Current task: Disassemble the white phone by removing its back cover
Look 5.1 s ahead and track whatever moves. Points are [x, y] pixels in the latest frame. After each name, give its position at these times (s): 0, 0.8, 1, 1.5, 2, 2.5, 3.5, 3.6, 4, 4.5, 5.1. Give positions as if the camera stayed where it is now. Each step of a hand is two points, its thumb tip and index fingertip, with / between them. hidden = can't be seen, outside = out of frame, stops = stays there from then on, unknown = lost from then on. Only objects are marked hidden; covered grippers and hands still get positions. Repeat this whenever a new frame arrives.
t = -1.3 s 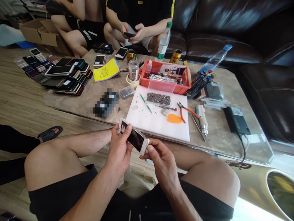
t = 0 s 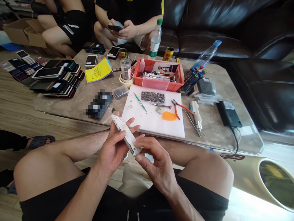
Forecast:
white phone: [126, 135] [128, 134] [127, 131] [128, 126] [127, 124] [123, 123] [132, 114] [133, 114] [135, 114] [139, 114] [140, 115]
small taped razor blade: [159, 110] [159, 110] [159, 110] [160, 111] [163, 122] [151, 136] [147, 128] [147, 128] [147, 128] hidden hidden
left hand: [127, 130]/[119, 113] [126, 128]/[122, 116] [125, 127]/[124, 117] [131, 124]/[124, 112] [131, 125]/[126, 111] [132, 125]/[121, 112] [143, 120]/[128, 105] [144, 120]/[129, 105] [147, 122]/[132, 106] [151, 125]/[137, 108] [151, 124]/[139, 107]
right hand: [135, 156]/[134, 147] [141, 148]/[139, 141] [162, 128]/[159, 125] [161, 111]/[163, 109] [161, 121]/[159, 124] [152, 136]/[150, 136] [148, 130]/[149, 133] [148, 129]/[150, 133] [148, 129]/[153, 134] [149, 132]/[152, 136] [149, 131]/[150, 135]

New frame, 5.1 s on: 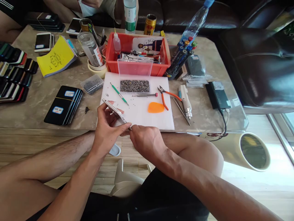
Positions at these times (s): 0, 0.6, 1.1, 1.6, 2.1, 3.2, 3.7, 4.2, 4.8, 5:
white phone: [117, 114] [116, 113] [108, 113] [102, 113] [101, 113] [106, 113] [109, 112] [112, 112] stops
small taped razor blade: hidden hidden hidden [124, 129] [125, 130] [128, 127] stops
left hand: [132, 124]/[113, 104] [131, 123]/[111, 104] [123, 120]/[106, 102] [114, 120]/[104, 101] [111, 117]/[104, 101] [116, 117]/[104, 101] [120, 118]/[107, 102] [124, 118]/[109, 101] stops
right hand: [133, 131]/[136, 134] [131, 131]/[134, 134] [125, 134]/[127, 130] [129, 136]/[126, 133] [126, 134]/[128, 136] [128, 130]/[131, 133] [130, 130]/[136, 135] [132, 130]/[138, 136] [130, 130]/[136, 134] [130, 130]/[135, 134]

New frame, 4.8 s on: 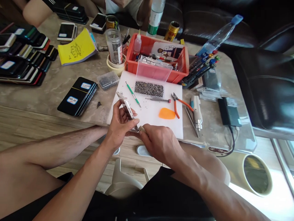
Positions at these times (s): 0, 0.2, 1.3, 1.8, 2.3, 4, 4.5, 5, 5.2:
white phone: [127, 110] [128, 109] [118, 136] [122, 141] [124, 152] hidden hidden hidden outside
small taped razor blade: [141, 129] [140, 128] [139, 142] [140, 141] [141, 142] hidden hidden hidden hidden
left hand: [139, 120]/[126, 100] [139, 120]/[126, 101] [131, 140]/[114, 121] [109, 151]/[115, 131] [130, 156]/[126, 142] unknown
right hand: [141, 132]/[146, 137] [141, 132]/[145, 137] [139, 138]/[132, 142] [140, 138]/[134, 141] [140, 141]/[137, 150] unknown

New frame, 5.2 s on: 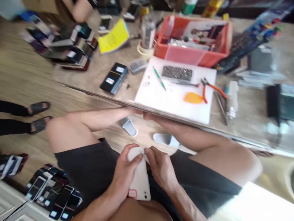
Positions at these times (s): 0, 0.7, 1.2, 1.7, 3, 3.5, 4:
white phone: [139, 174] [142, 178] [143, 177] [142, 173] [156, 91] stops
small taped razor blade: hidden [151, 164] [151, 167] [151, 163] [166, 84] [168, 83] [168, 84]
left hand: [145, 153]/[139, 147] [149, 161]/[142, 153] [150, 160]/[142, 152] [148, 155]/[141, 148] [167, 77]/[160, 75] [167, 75]/[158, 74] [167, 75]/[157, 74]
right hand: [146, 148]/[150, 163] [150, 157]/[155, 171] [151, 160]/[156, 174] [152, 158]/[157, 173] [166, 81]/[166, 90] [164, 85]/[166, 94] [164, 85]/[167, 95]

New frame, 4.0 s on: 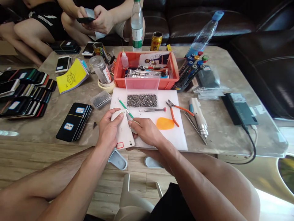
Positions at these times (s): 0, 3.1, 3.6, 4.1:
white phone: [123, 130] hidden outside [211, 213]
small taped razor blade: [132, 120] [158, 122] stops
cream round waste bin: [276, 181] hidden [199, 200] [199, 202]

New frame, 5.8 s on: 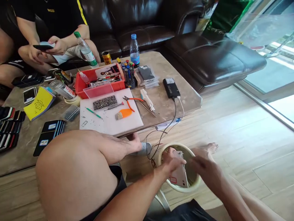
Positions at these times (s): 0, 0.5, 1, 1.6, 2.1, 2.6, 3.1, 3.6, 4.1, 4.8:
white phone: [179, 169] [180, 168] [181, 167] [187, 172] [189, 174] [180, 171] [186, 165] [184, 164] [181, 159] [181, 158]
orange plastic pry pick: [126, 113] [123, 112] [159, 109] [205, 177] [203, 177] [193, 182] [196, 173] [189, 176] [190, 177] [186, 176]
right hand: [186, 159]/[187, 164] [128, 114]/[125, 108] [166, 105]/[166, 110] [210, 174]/[214, 187] [208, 176]/[215, 187] [191, 174]/[194, 180] [195, 165]/[195, 171] [187, 168]/[189, 175] [191, 168]/[188, 175] [191, 170]/[186, 179]

